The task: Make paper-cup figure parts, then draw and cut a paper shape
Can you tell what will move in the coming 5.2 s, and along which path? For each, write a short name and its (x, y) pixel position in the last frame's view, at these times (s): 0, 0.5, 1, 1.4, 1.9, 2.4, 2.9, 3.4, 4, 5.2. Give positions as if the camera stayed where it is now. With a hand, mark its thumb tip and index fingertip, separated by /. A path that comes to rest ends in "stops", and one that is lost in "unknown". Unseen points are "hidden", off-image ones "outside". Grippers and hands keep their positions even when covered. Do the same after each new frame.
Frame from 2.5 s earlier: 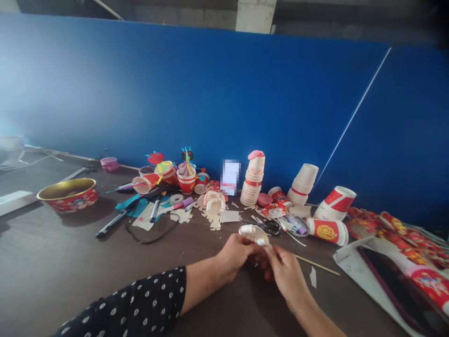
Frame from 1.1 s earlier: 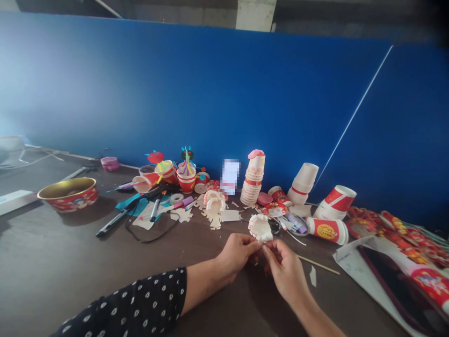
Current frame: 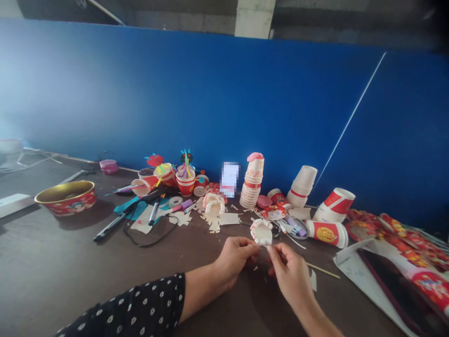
right hand: (268, 246)/(268, 257) (263, 250)/(261, 245) (263, 250)/(262, 252) (262, 250)/(258, 248) (261, 250)/(262, 238) (263, 247)/(263, 259) (262, 247)/(260, 259) (263, 249)/(264, 258) (262, 249)/(263, 258) (260, 245)/(258, 255)

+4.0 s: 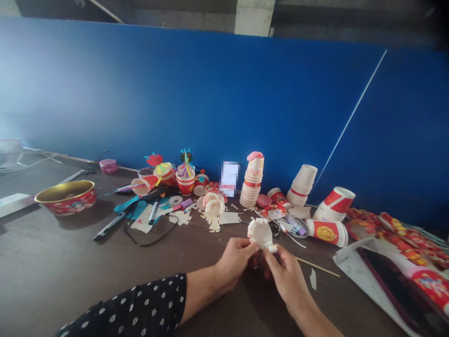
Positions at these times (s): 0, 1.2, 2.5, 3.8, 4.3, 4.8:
white cut paper-cup piece with curled strips: (260, 233) (256, 234) (244, 220) (239, 216) stops
left hand: (263, 243)/(259, 258) (262, 241)/(258, 250) (249, 228)/(246, 238) (244, 223)/(242, 231) stops
right hand: (262, 248)/(263, 257) (260, 244)/(258, 254) (251, 240)/(249, 237) (246, 240)/(246, 242) (246, 240)/(245, 244) (246, 240)/(245, 246)

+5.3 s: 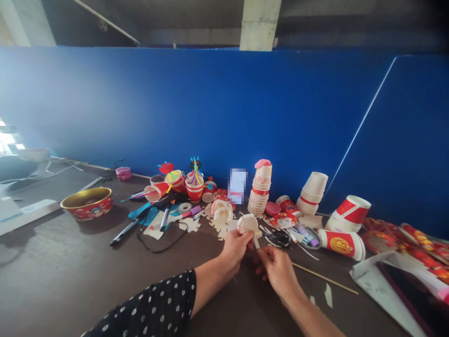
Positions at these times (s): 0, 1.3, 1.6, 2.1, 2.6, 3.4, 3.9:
white cut paper-cup piece with curled strips: (248, 226) (253, 229) (254, 233) stops
left hand: (254, 232)/(252, 242) (260, 237)/(255, 245) (264, 237)/(260, 245) (261, 236)/(258, 243) (263, 244)/(262, 245) (264, 241)/(259, 243) (265, 242)/(262, 240)

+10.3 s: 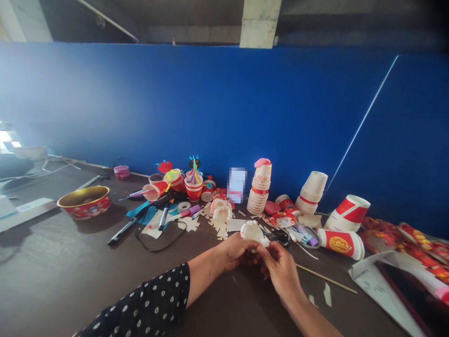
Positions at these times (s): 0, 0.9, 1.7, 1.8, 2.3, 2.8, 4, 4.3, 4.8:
white cut paper-cup piece with curled strips: (253, 232) (253, 234) (254, 234) (254, 235) (253, 233) (252, 231) (253, 230) (250, 228) (246, 225)
left hand: (263, 248)/(261, 249) (267, 248)/(263, 253) (263, 247)/(262, 248) (261, 247)/(262, 247) (266, 246)/(262, 247) (262, 241)/(258, 244) (259, 238)/(254, 243) (256, 234)/(252, 239) (254, 229)/(248, 237)
right hand: (259, 247)/(262, 255) (263, 242)/(264, 253) (263, 242)/(264, 250) (263, 242)/(264, 251) (265, 241)/(264, 251) (263, 242)/(262, 248) (256, 247)/(258, 251) (257, 253)/(255, 248) (255, 252)/(254, 247)

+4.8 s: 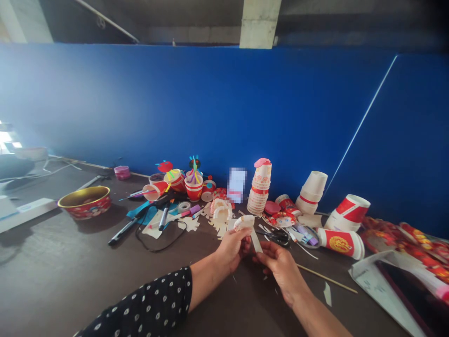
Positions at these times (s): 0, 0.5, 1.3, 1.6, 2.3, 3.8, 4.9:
left hand: (253, 229)/(248, 236) (253, 229)/(248, 237) (253, 230)/(248, 236) (252, 229)/(248, 236) (252, 229)/(248, 236) (253, 230)/(249, 236) (261, 240)/(255, 243)
right hand: (255, 252)/(254, 246) (254, 250)/(252, 249) (253, 251)/(253, 257) (253, 251)/(253, 256) (253, 249)/(253, 260) (255, 247)/(256, 260) (257, 244)/(257, 257)

